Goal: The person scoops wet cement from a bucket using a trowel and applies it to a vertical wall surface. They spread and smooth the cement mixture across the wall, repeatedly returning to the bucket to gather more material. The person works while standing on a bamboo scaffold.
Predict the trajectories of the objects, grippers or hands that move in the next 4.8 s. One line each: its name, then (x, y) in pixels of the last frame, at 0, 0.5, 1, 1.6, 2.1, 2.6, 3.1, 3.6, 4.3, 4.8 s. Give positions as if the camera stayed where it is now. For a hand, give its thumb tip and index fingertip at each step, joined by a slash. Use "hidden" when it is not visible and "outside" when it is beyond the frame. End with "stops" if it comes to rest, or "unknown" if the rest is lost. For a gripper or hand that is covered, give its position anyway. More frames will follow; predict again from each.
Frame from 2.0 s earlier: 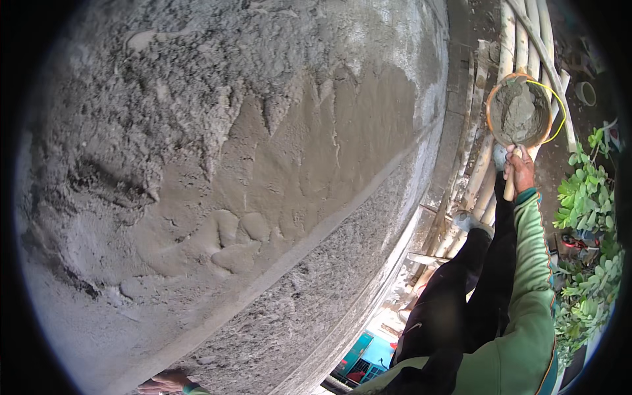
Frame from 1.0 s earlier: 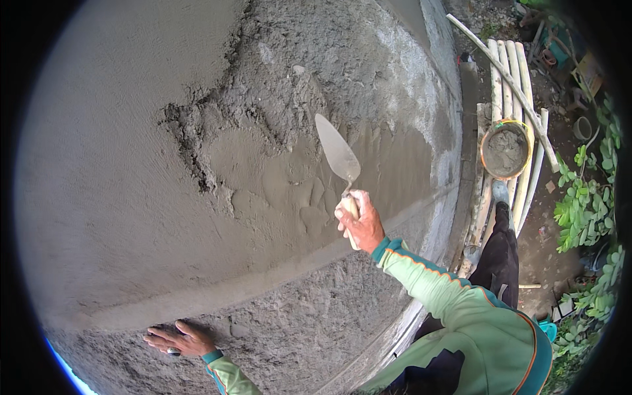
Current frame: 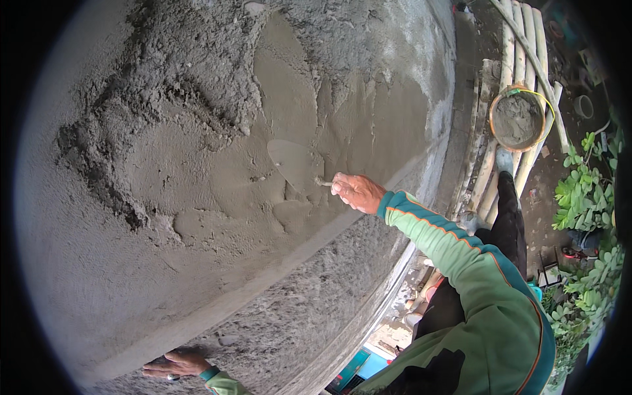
pointed steel trowel with wooden handle: (308, 176) (526, 134) (513, 140) (523, 140) (563, 158) (269, 248) (275, 112) (311, 174) (309, 177) (242, 186)
right hand: (334, 187)/(338, 194) (532, 149)/(536, 147) (509, 142)/(511, 150) (520, 154)/(521, 153) (541, 186)/(544, 150) (297, 292)/(294, 260) (299, 113)/(299, 141) (341, 178)/(351, 175) (338, 178)/(351, 167) (269, 204)/(292, 215)

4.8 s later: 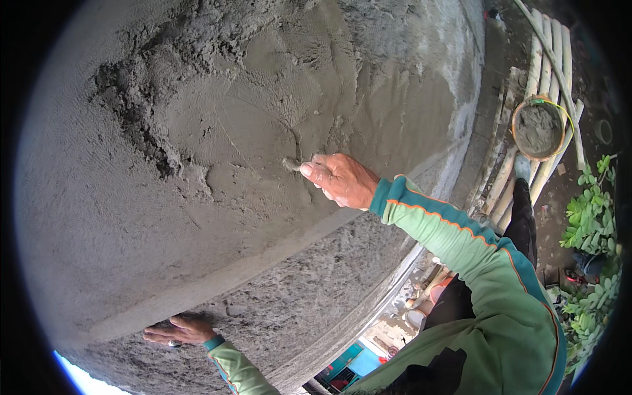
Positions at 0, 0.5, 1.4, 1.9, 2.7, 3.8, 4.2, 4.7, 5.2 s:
pointed steel trowel with wooden handle: (276, 150) (370, 113) (320, 184) (395, 169) (540, 138) (540, 145) (575, 128) (382, 125) (384, 65)
right hand: (303, 170)/(322, 185) (382, 133)/(389, 147) (346, 197)/(360, 196) (412, 180)/(416, 183) (544, 150)/(547, 148) (535, 156)/(535, 155) (562, 132)/(560, 118) (368, 168)/(380, 153) (396, 70)/(394, 89)

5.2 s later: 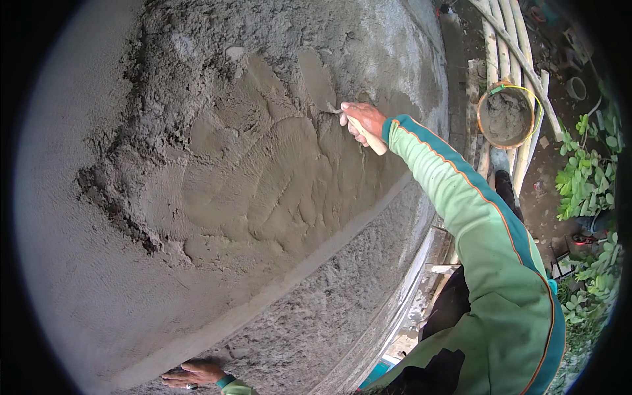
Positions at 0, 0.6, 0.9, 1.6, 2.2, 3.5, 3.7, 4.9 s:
pointed steel trowel with wooden handle: (330, 103) (356, 191) (501, 144) (507, 137) (511, 134) (310, 37) (308, 78) (308, 168)
right hand: (342, 106)/(345, 124) (374, 199)/(375, 211) (506, 161)/(513, 162) (509, 149)/(508, 144) (509, 145)/(513, 143) (333, 42)/(331, 67) (323, 73)/(333, 98) (333, 172)/(345, 181)

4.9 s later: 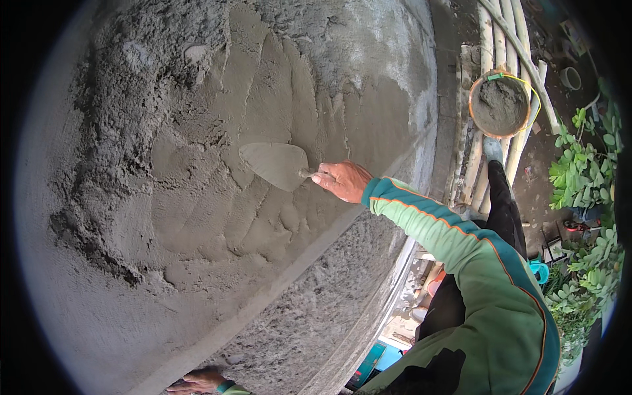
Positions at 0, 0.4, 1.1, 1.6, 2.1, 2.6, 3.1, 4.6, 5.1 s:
pointed steel trowel with wooden handle: (289, 169) (333, 149) (309, 182) (346, 154) (364, 144) (362, 174) (516, 97) (518, 104) (502, 127)
right hand: (316, 173)/(330, 181) (344, 162)/(347, 181) (325, 188)/(334, 208) (358, 167)/(360, 182) (369, 150)/(365, 170) (375, 182)/(377, 198) (524, 112)/(527, 109) (512, 110)/(518, 112) (501, 132)/(504, 144)

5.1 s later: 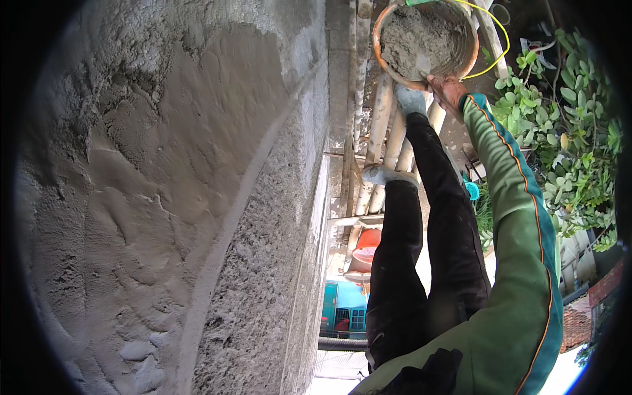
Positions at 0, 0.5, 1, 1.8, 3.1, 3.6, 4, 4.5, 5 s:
pointed steel trowel with wooden handle: (429, 69) (432, 61) (543, 92) (157, 89) (113, 224) (184, 216) (174, 71) (183, 158) (195, 219)
right hand: (428, 76)/(432, 92) (431, 86)/(431, 80) (444, 174)/(467, 101) (167, 96)/(168, 132) (142, 235)/(165, 223) (199, 227)/(216, 237) (187, 102)/(194, 85) (212, 164)/(216, 146) (200, 247)/(209, 244)

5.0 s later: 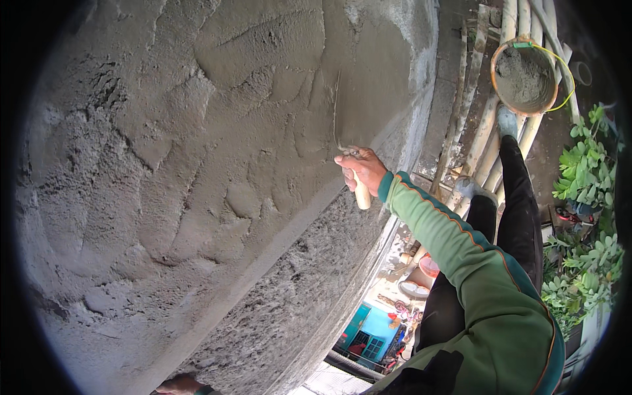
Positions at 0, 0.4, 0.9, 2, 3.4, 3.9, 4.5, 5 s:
pointed steel trowel with wooden handle: (343, 138) (382, 169) (600, 218) (574, 181) (523, 97) (523, 100) hidden (85, 274)
left hand: (155, 385)/outside (152, 387)/(142, 394) (151, 379)/(139, 388) (156, 378)/(138, 383) (202, 332)/(163, 339) (175, 339)/(145, 349) (160, 372)/(149, 385) (158, 373)/(147, 383)
right hand: (336, 161)/(343, 164) (406, 194)/(413, 173) (587, 235)/(586, 230) (563, 210)/(569, 205) (517, 97)/(523, 105) (522, 121)/(526, 124) unknown

